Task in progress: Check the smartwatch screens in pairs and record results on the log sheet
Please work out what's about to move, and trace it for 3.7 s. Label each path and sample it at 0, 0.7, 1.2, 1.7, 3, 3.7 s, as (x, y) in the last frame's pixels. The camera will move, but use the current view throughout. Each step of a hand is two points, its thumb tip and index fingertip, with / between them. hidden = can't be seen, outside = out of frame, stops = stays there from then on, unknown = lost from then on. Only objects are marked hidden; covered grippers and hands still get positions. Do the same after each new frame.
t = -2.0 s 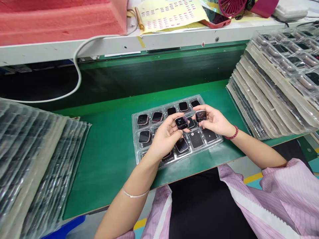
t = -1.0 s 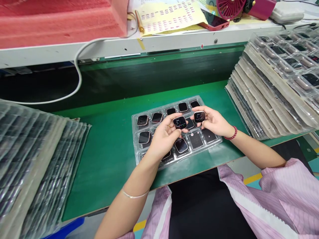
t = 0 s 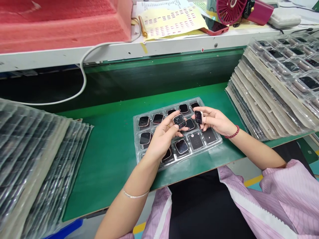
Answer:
square black-screen smartwatch: (179, 121) (178, 122) (179, 121) (179, 121) (164, 113) (163, 122)
square black-screen smartwatch: (199, 118) (198, 117) (200, 116) (203, 117) (196, 141) (190, 143)
left hand: (181, 124)/(180, 111) (182, 126)/(180, 111) (182, 125)/(180, 111) (182, 127)/(180, 111) (158, 110)/(173, 111) (157, 120)/(162, 107)
right hand: (200, 120)/(192, 109) (201, 119)/(195, 109) (201, 118)/(196, 108) (200, 120)/(195, 110) (197, 136)/(193, 137) (195, 154)/(193, 127)

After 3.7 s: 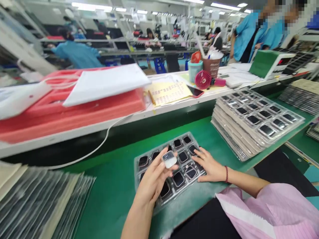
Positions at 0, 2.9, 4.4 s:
square black-screen smartwatch: (169, 159) (194, 168) hidden
yellow sheet of red stickers: (169, 92) hidden (196, 132)
amber pen: (152, 98) hidden (204, 121)
clear plastic tray of smartwatches: (172, 169) (144, 165) (144, 165)
left hand: (167, 159)/(167, 147) (194, 172)/(197, 166) (190, 177)/(191, 167)

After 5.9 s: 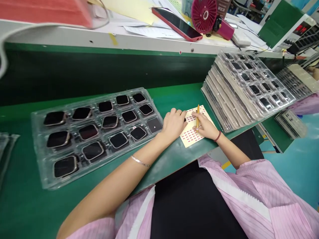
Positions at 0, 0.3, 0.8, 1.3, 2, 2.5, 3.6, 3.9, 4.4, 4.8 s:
yellow sheet of red stickers: (194, 127) (187, 122) stops
amber pen: (198, 118) (206, 114) (207, 120) (205, 129) (208, 117) (205, 122) stops
left hand: (186, 123)/(186, 113) (198, 164)/(198, 142) (196, 162)/(196, 141) stops
right hand: (194, 127)/(192, 116) (204, 113)/(196, 114) (187, 126)/(192, 126) (196, 118)/(192, 117) (195, 115)/(193, 122) (186, 127)/(194, 126) (189, 124)/(197, 126) stops

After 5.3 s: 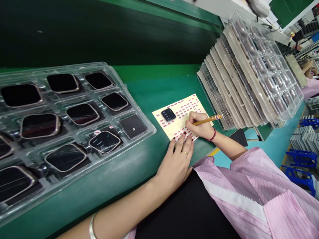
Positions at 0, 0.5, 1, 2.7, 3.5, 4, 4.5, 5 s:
right hand: (187, 122)/(194, 126) (187, 122)/(195, 125) (187, 121)/(195, 125) (187, 124)/(184, 122) (185, 124)/(192, 125) (187, 122)/(195, 126) stops

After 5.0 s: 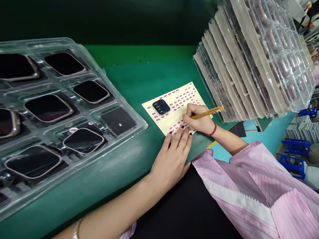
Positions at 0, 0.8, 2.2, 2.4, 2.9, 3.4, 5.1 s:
amber pen: (205, 114) (205, 113) (187, 136) (205, 119) (152, 98) (158, 112) hidden
left hand: (191, 160)/(191, 135) (191, 159)/(191, 135) (185, 127)/(183, 114) (186, 135)/(182, 117) (182, 155)/(181, 137) (182, 163)/(182, 142) unknown
right hand: (184, 115)/(193, 119) (184, 116)/(193, 119) (189, 121)/(189, 125) (193, 117)/(194, 119) (159, 107)/(164, 108) (159, 112)/(157, 107) unknown

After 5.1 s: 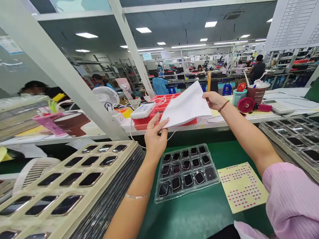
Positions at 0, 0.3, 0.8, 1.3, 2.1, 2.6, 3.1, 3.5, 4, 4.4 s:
amber pen: (209, 85) (245, 110) (242, 143) (230, 163) (238, 173) (241, 176) (228, 197) (229, 203) stops
white log sheet: (186, 108) (206, 131) (202, 154) (240, 189) (234, 204) (235, 203) (236, 197) stops
left hand: (165, 127)/(166, 118) (186, 146)/(193, 146) (208, 192)/(210, 192) outside outside/(226, 233) outside/(226, 229) outside/(228, 228) outside/(228, 231) outside/(230, 234) outside/(227, 232)
right hand: (200, 99)/(204, 97) (228, 125)/(222, 122) (231, 147)/(228, 146) (236, 162)/(236, 167) (229, 168)/(227, 166) (229, 170)/(228, 167) (207, 203)/(214, 211) (211, 206)/(219, 211) (211, 205)/(219, 212) (212, 203)/(220, 210)

